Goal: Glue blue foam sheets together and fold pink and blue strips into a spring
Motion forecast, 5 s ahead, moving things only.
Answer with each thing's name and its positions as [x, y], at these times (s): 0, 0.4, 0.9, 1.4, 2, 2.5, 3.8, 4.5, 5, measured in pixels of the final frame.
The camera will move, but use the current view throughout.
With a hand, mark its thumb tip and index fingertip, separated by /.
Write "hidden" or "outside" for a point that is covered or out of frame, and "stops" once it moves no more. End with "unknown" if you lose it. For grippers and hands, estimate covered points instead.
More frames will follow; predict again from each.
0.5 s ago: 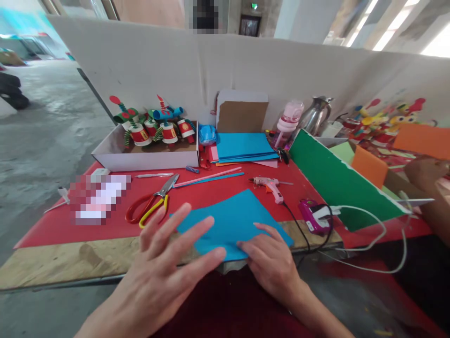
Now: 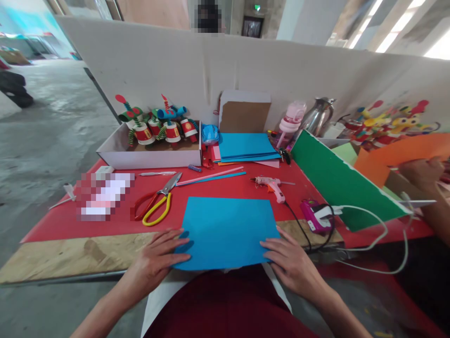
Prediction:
blue foam sheet: [229, 232] [237, 246] [234, 249] [232, 233] [232, 233] [232, 231] [184, 238] [186, 235] [182, 235]
scissors with red and yellow handles: [159, 198] [159, 198] [159, 198] [159, 198] [159, 198] [159, 198] [163, 189] [164, 179] [164, 179]
left hand: [173, 256]/[192, 257] [191, 258]/[212, 252] [183, 251]/[203, 254] [220, 259]/[219, 225] [211, 261]/[213, 232] [188, 236]/[189, 230] [151, 201]/[154, 193] [115, 222]/[114, 233] [129, 244]/[121, 257]
right hand: [272, 258]/[261, 258] [298, 270]/[276, 257] [264, 257]/[257, 238] [241, 264]/[231, 225] [249, 258]/[241, 223] unknown

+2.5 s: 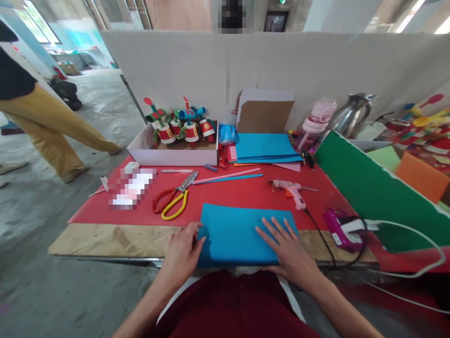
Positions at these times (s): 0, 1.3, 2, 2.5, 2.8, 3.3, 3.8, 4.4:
blue foam sheet: [245, 236] [198, 236] [200, 234] [196, 233] [192, 238] [195, 234] [195, 228] [189, 233]
scissors with red and yellow handles: [176, 195] [181, 187] [182, 177] stops
left hand: [201, 235]/[203, 229] [170, 197]/[173, 190] [139, 214]/[137, 224] [149, 236]/[142, 246] [148, 237]/[158, 221] [174, 262]/[181, 232] [190, 263]/[195, 228] [170, 270]/[175, 224]

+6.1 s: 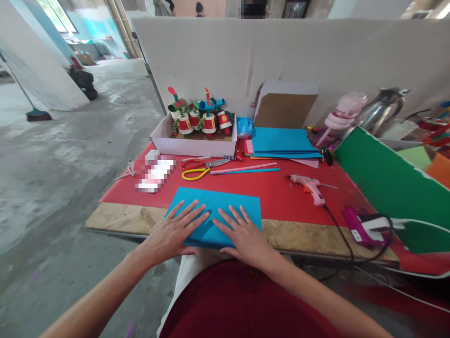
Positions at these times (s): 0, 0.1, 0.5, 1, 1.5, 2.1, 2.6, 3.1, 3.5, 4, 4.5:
blue foam sheet: [213, 217] [213, 215] [212, 217] [212, 220] [214, 222] [214, 220] [219, 228] [210, 229] [212, 231] [193, 250] [171, 272]
left hand: [199, 252]/[209, 215] [202, 250]/[212, 217] [202, 248]/[210, 213] [251, 173]/[255, 164] [244, 178]/[246, 180] [218, 228]/[222, 203] [220, 215]/[225, 205] [206, 201]/[211, 194] [211, 202]/[212, 197] unknown
right hand: [222, 251]/[212, 220] [223, 251]/[213, 220] [227, 253]/[212, 220] [227, 252]/[212, 221] [227, 253]/[226, 214] [237, 253]/[231, 214] [296, 233]/[286, 216] [297, 237]/[284, 225] [310, 243]/[297, 232] outside/[435, 264] [313, 196]/[316, 195]

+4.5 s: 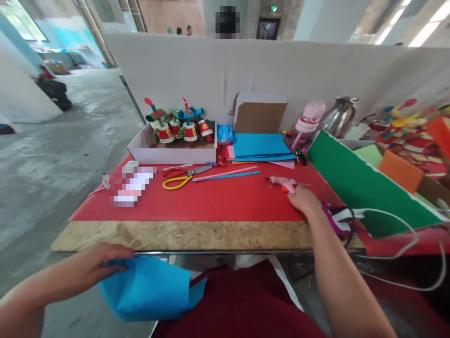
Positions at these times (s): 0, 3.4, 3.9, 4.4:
blue foam sheet: [151, 288] [140, 294] stops
pink hot glue gun: [285, 184] [169, 204] [166, 203] [163, 203]
left hand: [118, 264]/[133, 257] [125, 273]/[121, 285] unknown
right hand: [290, 194]/[293, 192] [169, 213]/[166, 203] [166, 212]/[166, 206] [163, 211]/[164, 207]

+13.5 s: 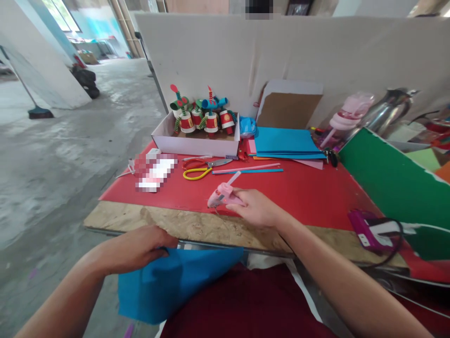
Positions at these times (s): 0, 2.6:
pink hot glue gun: [224, 194] [259, 182]
right hand: [228, 205]/[220, 198] [261, 185]/[269, 198]

